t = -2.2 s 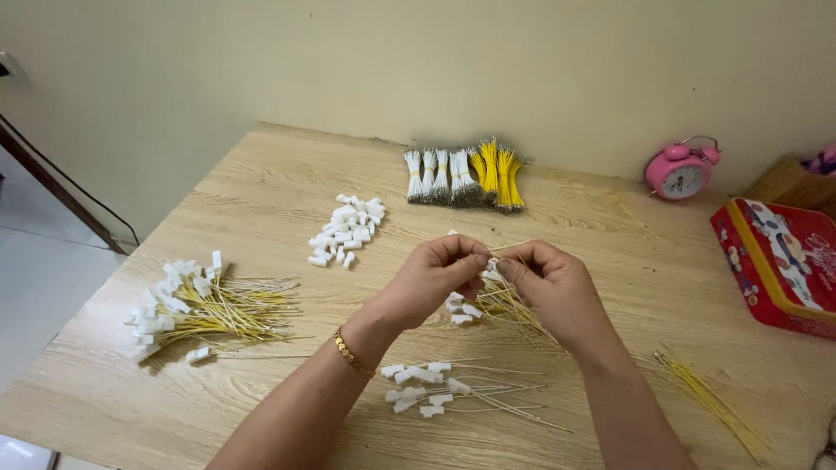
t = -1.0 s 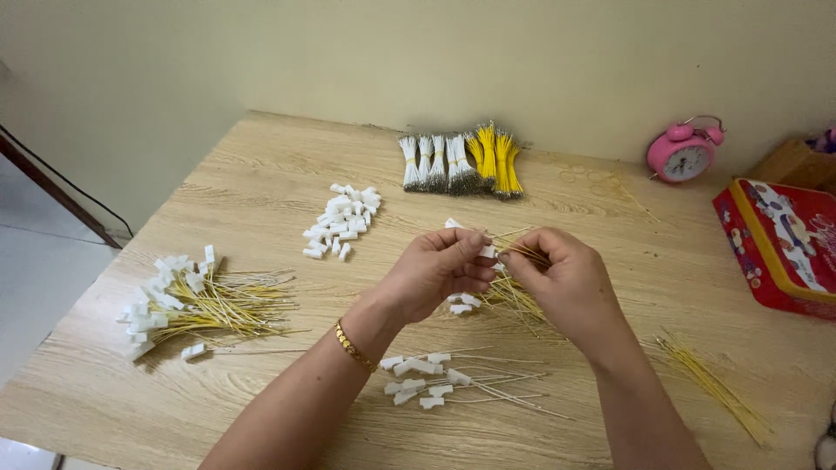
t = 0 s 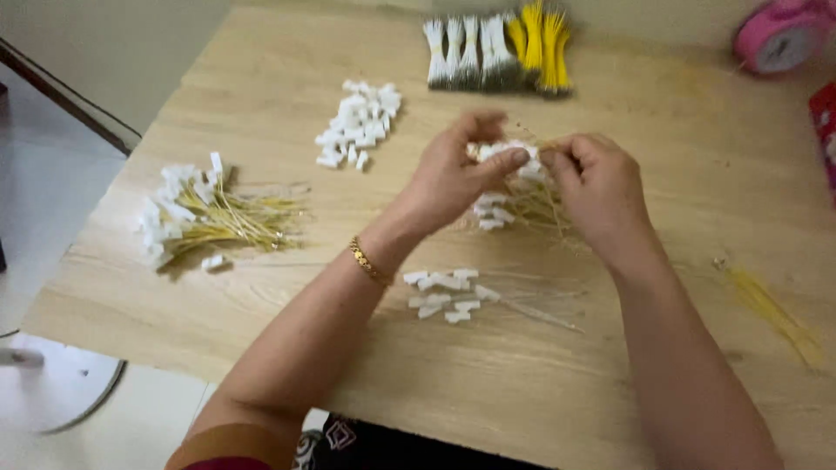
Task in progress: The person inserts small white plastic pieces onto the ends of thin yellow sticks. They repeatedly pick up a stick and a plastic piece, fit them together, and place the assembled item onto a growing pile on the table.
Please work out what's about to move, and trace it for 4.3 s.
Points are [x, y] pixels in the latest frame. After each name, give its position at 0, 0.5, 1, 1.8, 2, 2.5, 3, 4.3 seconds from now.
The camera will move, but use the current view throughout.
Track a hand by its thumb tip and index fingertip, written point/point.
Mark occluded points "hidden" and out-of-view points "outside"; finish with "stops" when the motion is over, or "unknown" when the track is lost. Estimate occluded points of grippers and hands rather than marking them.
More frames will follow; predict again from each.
small bunch of yellow wires: [551, 145] [584, 119] [562, 135] [562, 148] [563, 152] [558, 151] [553, 153] [555, 143]
white plastic connector with wire: hidden [491, 285] [496, 231] [522, 146] [520, 147] [524, 154] [529, 155] hidden
white plastic connector with wire: hidden hidden hidden [445, 257] [445, 257] [445, 257] [445, 257] [468, 234]
left hand: [536, 160]/[510, 119] [492, 304]/[496, 275] [506, 241]/[509, 241] [506, 133]/[518, 132] [508, 132]/[520, 134] [510, 138]/[523, 139] [518, 141]/[524, 145] [459, 239]/[458, 230]
right hand: [548, 157]/[549, 169] [578, 131]/[581, 122] [562, 150]/[558, 142] [554, 159]/[549, 149] [557, 164]/[550, 157] [557, 167]/[547, 162] [544, 166]/[538, 166] [555, 155]/[550, 150]

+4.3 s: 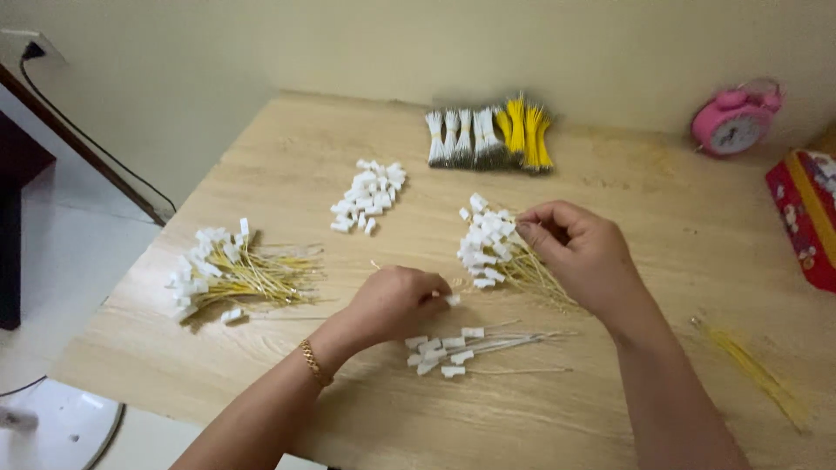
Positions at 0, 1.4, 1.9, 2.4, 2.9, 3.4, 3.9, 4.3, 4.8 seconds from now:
loose bundle of yellow wires: [752, 369] [752, 369] [752, 369] [752, 369] [752, 369] [756, 337] [747, 338] [747, 330] [695, 263]
white plastic connector with wire: [452, 300] [490, 214] [490, 218] [490, 220] hidden hidden hidden hidden hidden
white plastic connector with wire: hidden hidden hidden hidden hidden [499, 281] [484, 274] [479, 269] [480, 225]
left hand: [445, 305]/[445, 296] [476, 196]/[502, 206] [478, 198]/[494, 210] [481, 203]/[493, 209] [517, 349]/[506, 323] [500, 300]/[506, 291] [492, 287]/[498, 278] [492, 276]/[498, 271] [484, 224]/[490, 223]
right hand: [526, 232]/[522, 227] [523, 224]/[522, 228] [519, 233]/[519, 234] [517, 224]/[515, 235] [557, 222]/[557, 227] [731, 355]/[765, 343] [756, 360]/[766, 361] [761, 357]/[766, 362] [726, 282]/[703, 285]

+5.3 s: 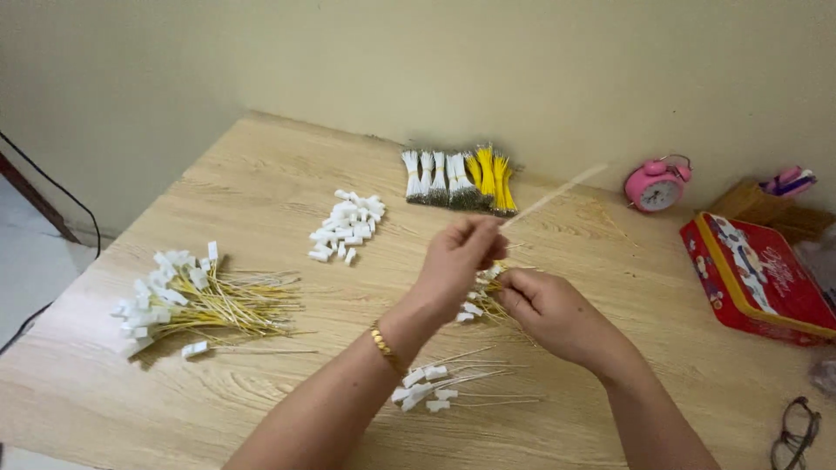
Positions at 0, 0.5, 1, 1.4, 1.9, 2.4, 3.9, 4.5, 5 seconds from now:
loose bundle of yellow wires: [502, 275] [534, 259] [520, 269] [528, 267] [527, 272] [529, 274] [625, 240] [614, 249] [614, 243]
white plastic connector with wire: [496, 231] [487, 271] [484, 280] [479, 273] [481, 279] [484, 282] [478, 280] hidden hidden
white plastic connector with wire: hidden hidden hidden hidden hidden hidden hidden [449, 377] [461, 346]
left hand: [493, 223]/[501, 225] [486, 272]/[487, 264] [489, 282]/[486, 270] [468, 263]/[479, 263] [473, 275]/[477, 264] [475, 275]/[480, 270] [478, 293]/[478, 275] [453, 374]/[447, 370] [453, 355]/[454, 345]
right hand: [507, 300]/[502, 305] [516, 280]/[512, 273] [502, 289]/[498, 282] [504, 288]/[508, 289] [510, 292]/[508, 288] [516, 298]/[515, 293] [614, 227]/[605, 221] [553, 248]/[552, 250] [545, 252]/[542, 258]

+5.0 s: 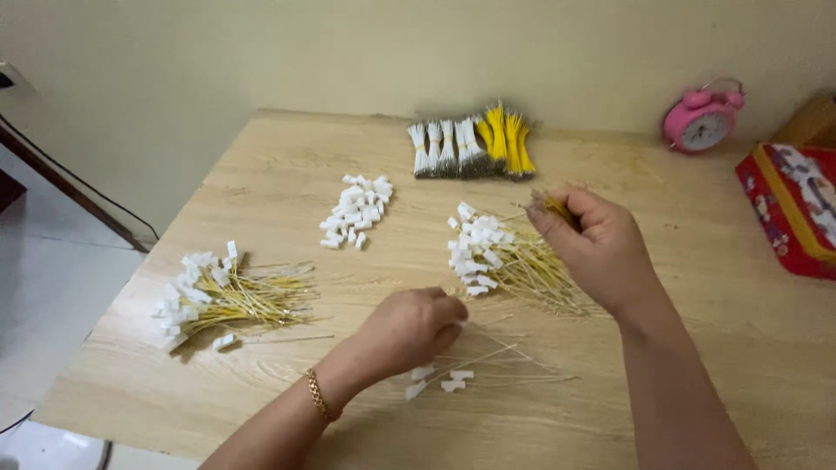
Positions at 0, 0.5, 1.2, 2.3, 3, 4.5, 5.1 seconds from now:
loose bundle of yellow wires: [556, 208] [532, 223] [529, 226] [515, 224] [531, 211] [515, 221] [521, 205]
white plastic connector with wire: [462, 321] [490, 232] [481, 231] [489, 234] hidden hidden hidden
white plastic connector with wire: hidden hidden hidden hidden [431, 336] [494, 219] [493, 220]
left hand: [453, 331]/[455, 321] [475, 233]/[485, 219] [477, 234]/[483, 218] [476, 233]/[483, 220] [438, 352]/[426, 329] [488, 224]/[491, 219] [482, 223]/[492, 220]
right hand: [533, 213]/[531, 221] [519, 239]/[511, 235] [508, 243]/[510, 246] [504, 238]/[503, 245] [533, 226]/[532, 231] [511, 235]/[504, 241] [518, 216]/[511, 240]

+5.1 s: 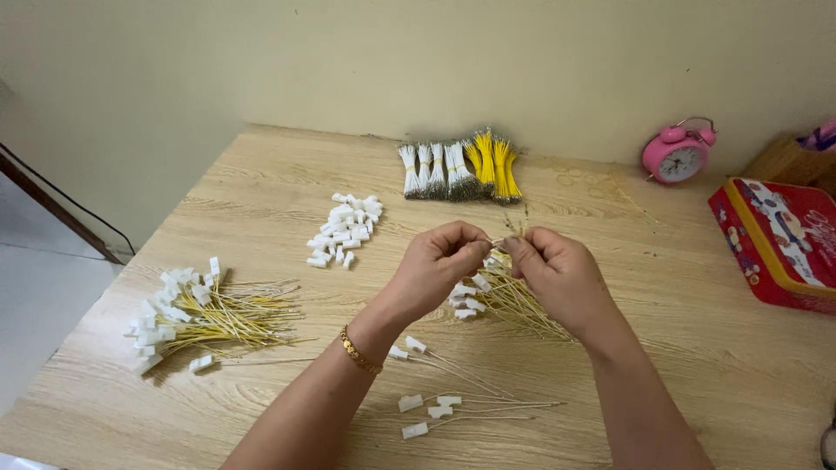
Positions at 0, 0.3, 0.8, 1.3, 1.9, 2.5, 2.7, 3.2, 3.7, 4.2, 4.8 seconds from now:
loose bundle of yellow wires: [519, 232] [523, 245] [542, 242] [529, 251] [524, 250] [512, 255] [513, 251] [515, 249] [565, 227] [572, 226] [522, 255]
white plastic connector with wire: [491, 245] [489, 252] [485, 247] [483, 251] [488, 254] [485, 261] [482, 257] [489, 251] [466, 295] [484, 348] [484, 348]
white plastic connector with wire: [398, 352] [398, 352] [398, 352] [398, 352] [398, 352] [398, 352] [398, 352] [398, 352] [398, 352] [431, 343] [491, 256]
left hand: [482, 248]/[490, 246] [479, 249]/[488, 247] [477, 238]/[482, 239] [470, 229]/[479, 243] [476, 230]/[481, 251] [474, 241]/[477, 254] [471, 239]/[476, 250] [476, 235]/[480, 245] [482, 265]/[479, 266] [437, 356]/[433, 340] [472, 250]/[476, 240]
right hand: [515, 243]/[508, 265] [501, 262]/[503, 255] [516, 254]/[515, 246] [511, 262]/[513, 259] [508, 263]/[511, 261] [502, 264]/[506, 269] [504, 259]/[506, 272] [500, 260]/[500, 263] [558, 228]/[555, 222] [554, 234]/[549, 231] [518, 273]/[508, 264]

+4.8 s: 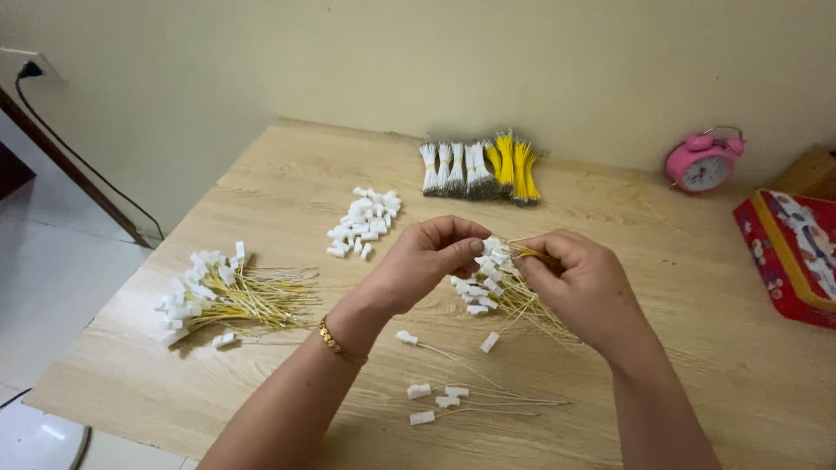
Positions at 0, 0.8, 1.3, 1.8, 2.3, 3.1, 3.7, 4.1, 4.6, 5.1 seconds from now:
loose bundle of yellow wires: [529, 252] [528, 250] [527, 245] [544, 235] [537, 239] [530, 241] [531, 245] [530, 245] [529, 242] [516, 246]
white plastic connector with wire: [406, 337] [406, 337] [406, 337] [416, 327] [472, 238] [477, 241] [473, 236] [479, 241] [483, 243] [482, 251]
left hand: [479, 244]/[484, 236] [483, 240]/[488, 242] [489, 251]/[489, 232] [409, 338]/[411, 326] [477, 240]/[485, 226] [473, 234]/[481, 222] [471, 235]/[480, 219] [476, 240]/[485, 225] [479, 243]/[486, 228] [482, 247]/[486, 234]
right hand: [524, 270]/[514, 260] [514, 268]/[514, 268] [515, 260]/[515, 263] [547, 240]/[539, 236] [517, 251]/[518, 244] [508, 255]/[508, 251] [514, 259]/[510, 259] [513, 260]/[509, 261] [507, 257]/[504, 259] [506, 257]/[502, 266]

